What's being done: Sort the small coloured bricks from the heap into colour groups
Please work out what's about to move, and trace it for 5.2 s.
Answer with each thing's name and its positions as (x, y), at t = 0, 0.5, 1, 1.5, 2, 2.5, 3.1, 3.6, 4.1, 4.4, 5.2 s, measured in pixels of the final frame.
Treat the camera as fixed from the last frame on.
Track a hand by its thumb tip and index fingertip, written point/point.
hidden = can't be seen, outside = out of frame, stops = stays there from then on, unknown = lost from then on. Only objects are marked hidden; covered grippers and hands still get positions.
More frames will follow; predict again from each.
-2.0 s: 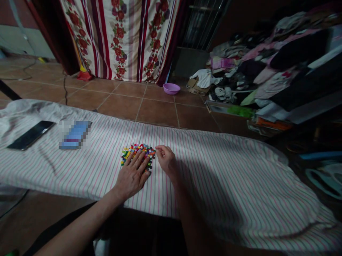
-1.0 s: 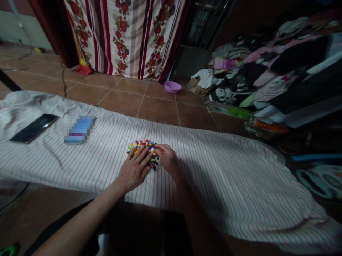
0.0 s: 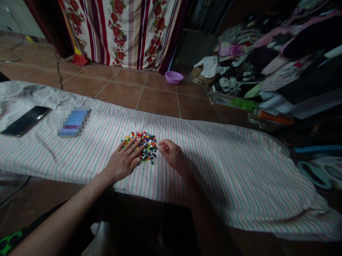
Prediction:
small orange brick: hidden hidden hidden hidden hidden hidden (151, 144) (162, 138) (183, 133) (193, 132) (191, 134)
left hand: (138, 159)/(144, 147) (143, 165)/(149, 153) (147, 177)/(155, 162) (137, 178)/(147, 163) (135, 160)/(138, 145) (142, 162)/(146, 151) (144, 158)/(148, 148) (147, 152)/(150, 146) (160, 157)/(164, 155) (160, 157)/(164, 154) (164, 159)/(168, 156)
right hand: (160, 147)/(158, 147) (160, 157)/(157, 158) (158, 153)/(157, 155) (157, 152)/(154, 153) (155, 152)/(150, 152) (160, 147)/(155, 147) (154, 145)/(150, 144) (163, 142)/(160, 140) (182, 135)/(181, 133) (192, 134)/(191, 132) (191, 136)/(188, 135)

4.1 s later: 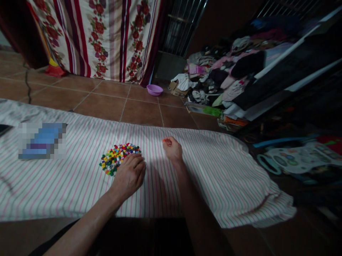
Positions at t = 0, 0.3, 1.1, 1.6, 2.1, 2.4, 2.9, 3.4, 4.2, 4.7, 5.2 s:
small orange brick: (165, 141) (174, 139) stops
small orange brick: hidden hidden hidden hidden hidden hidden hidden hidden hidden (138, 148) (155, 140)
left hand: (144, 168)/(148, 165) (145, 168)/(148, 164) (148, 169)/(152, 165) (147, 169)/(151, 166) (130, 166)/(128, 152) unknown
right hand: (164, 143)/(164, 141) (174, 141)/(173, 139) (173, 143)/(170, 142) (161, 143)/(158, 142) (141, 151)/(138, 150) (141, 151)/(137, 152) (140, 152)/(137, 151) (140, 149)/(137, 146) (140, 151)/(137, 149) (140, 151)/(137, 147) (156, 142)/(153, 141)

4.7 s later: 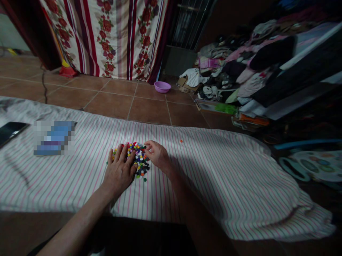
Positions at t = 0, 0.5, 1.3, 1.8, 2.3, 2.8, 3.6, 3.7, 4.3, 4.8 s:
small orange brick: (145, 147) (162, 139) (182, 141) stops
small black brick: hidden hidden hidden hidden hidden hidden (158, 140) (166, 139) (198, 142) (195, 142)
right hand: (147, 150)/(144, 146) (164, 141)/(160, 141) (185, 142)/(183, 139) (185, 143)/(182, 140) (185, 142)/(182, 139) (151, 145)/(146, 143) (160, 143)/(157, 140) (168, 142)/(164, 138) (199, 146)/(197, 142) (195, 145)/(193, 142)

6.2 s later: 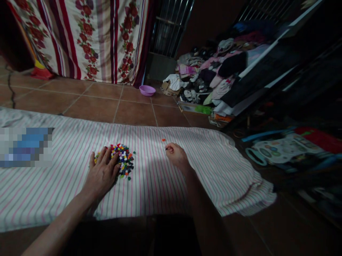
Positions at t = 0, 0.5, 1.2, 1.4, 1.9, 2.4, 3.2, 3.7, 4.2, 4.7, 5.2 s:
small yellow brick: hidden hidden hidden hidden hidden hidden hidden (123, 156) (142, 145) (176, 139) (174, 139)
right hand: (169, 152)/(165, 149) (165, 152)/(163, 151) (165, 152)/(163, 151) (165, 153)/(163, 151) (161, 145)/(162, 146) (129, 157)/(126, 158) (125, 158)/(123, 159) (124, 158)/(122, 158) (145, 148)/(140, 146) (177, 141)/(175, 139) (174, 141)/(172, 139)

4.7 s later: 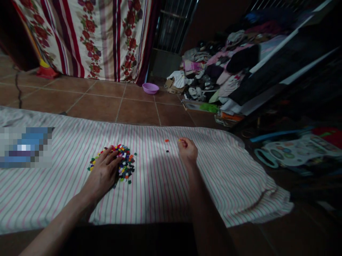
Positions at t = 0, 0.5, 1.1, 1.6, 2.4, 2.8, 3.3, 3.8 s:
left hand: (115, 164)/(122, 158) (116, 164)/(122, 157) (116, 164)/(123, 159) (116, 164)/(122, 158) (113, 163)/(120, 158) (110, 161)/(116, 155) (102, 163)/(111, 155) (102, 164)/(110, 156)
right hand: (181, 142)/(179, 140) (178, 141)/(175, 140) (179, 141)/(176, 140) (180, 142)/(177, 141) (182, 140)/(179, 139) (158, 141)/(155, 139) (128, 150)/(124, 149) (123, 150)/(123, 150)

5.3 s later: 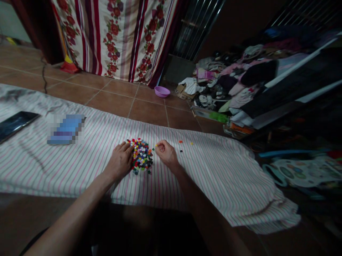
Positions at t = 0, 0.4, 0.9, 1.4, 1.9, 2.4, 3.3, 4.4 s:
small yellow brick: (157, 146) (183, 149) (194, 147) stops
right hand: (157, 148)/(157, 148) (184, 149)/(184, 149) (195, 149)/(194, 147) (194, 147)/(191, 143) (193, 148)/(189, 144) (194, 143)/(191, 140) (144, 146)/(138, 144) (141, 144)/(139, 145)

